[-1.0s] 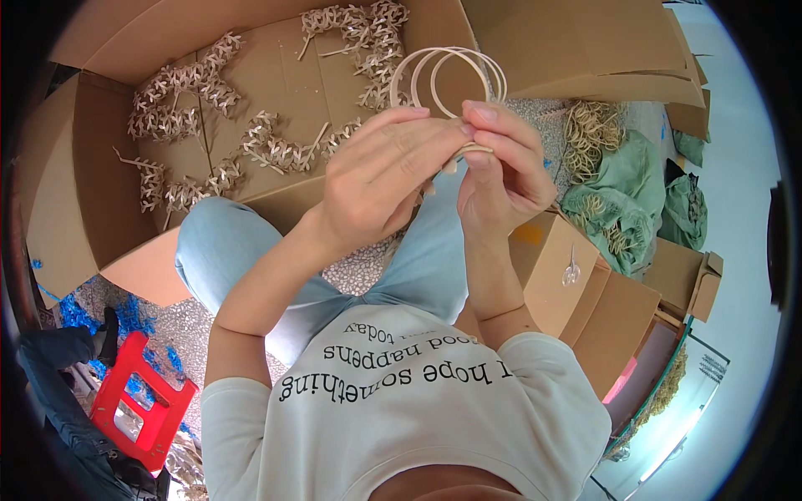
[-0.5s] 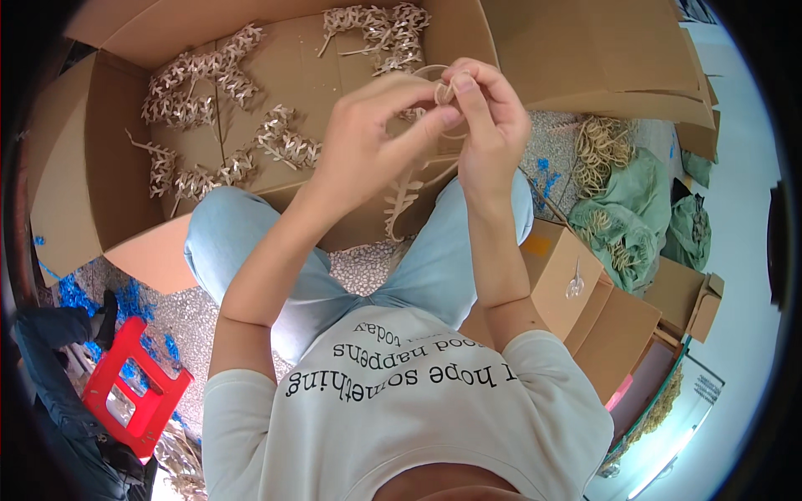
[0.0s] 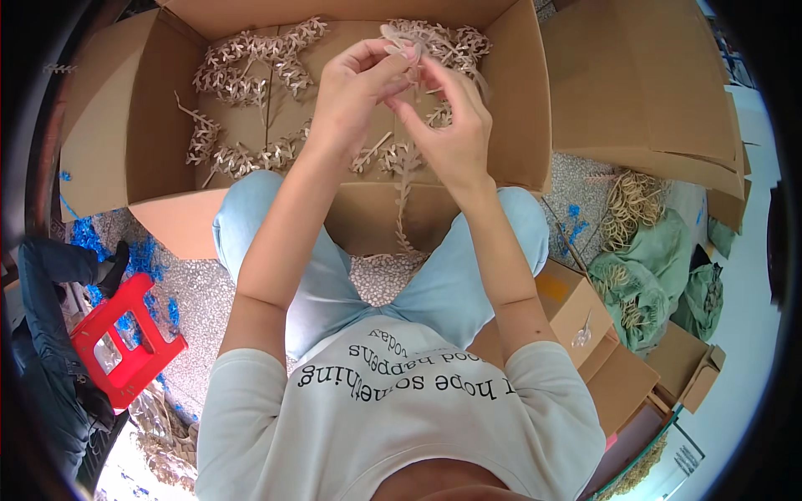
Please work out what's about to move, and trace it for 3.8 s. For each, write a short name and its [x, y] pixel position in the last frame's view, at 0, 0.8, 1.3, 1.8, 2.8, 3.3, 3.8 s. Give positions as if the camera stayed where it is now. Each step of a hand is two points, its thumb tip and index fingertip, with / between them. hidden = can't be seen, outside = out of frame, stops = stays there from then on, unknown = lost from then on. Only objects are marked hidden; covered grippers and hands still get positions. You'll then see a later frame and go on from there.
beige spiral coil strip: [449, 60] [360, 127] [372, 120] [382, 121] [363, 124] [401, 152] [458, 315]
beige leaf-shaped ribbon: [406, 169] [428, 173] [442, 171] [449, 172] [431, 164] [471, 173] [511, 312]
left hand: [405, 54]/[408, 54] [388, 65]/[389, 58] [386, 46]/[385, 48] [383, 55]/[378, 47] [373, 64]/[361, 65] [413, 87]/[388, 83] [479, 204]/[455, 190]
right hand: [400, 103]/[424, 61] [421, 89]/[401, 97] [452, 70]/[414, 93] [446, 74]/[414, 91] [441, 78]/[411, 113] [471, 111]/[441, 145] [526, 239]/[475, 288]

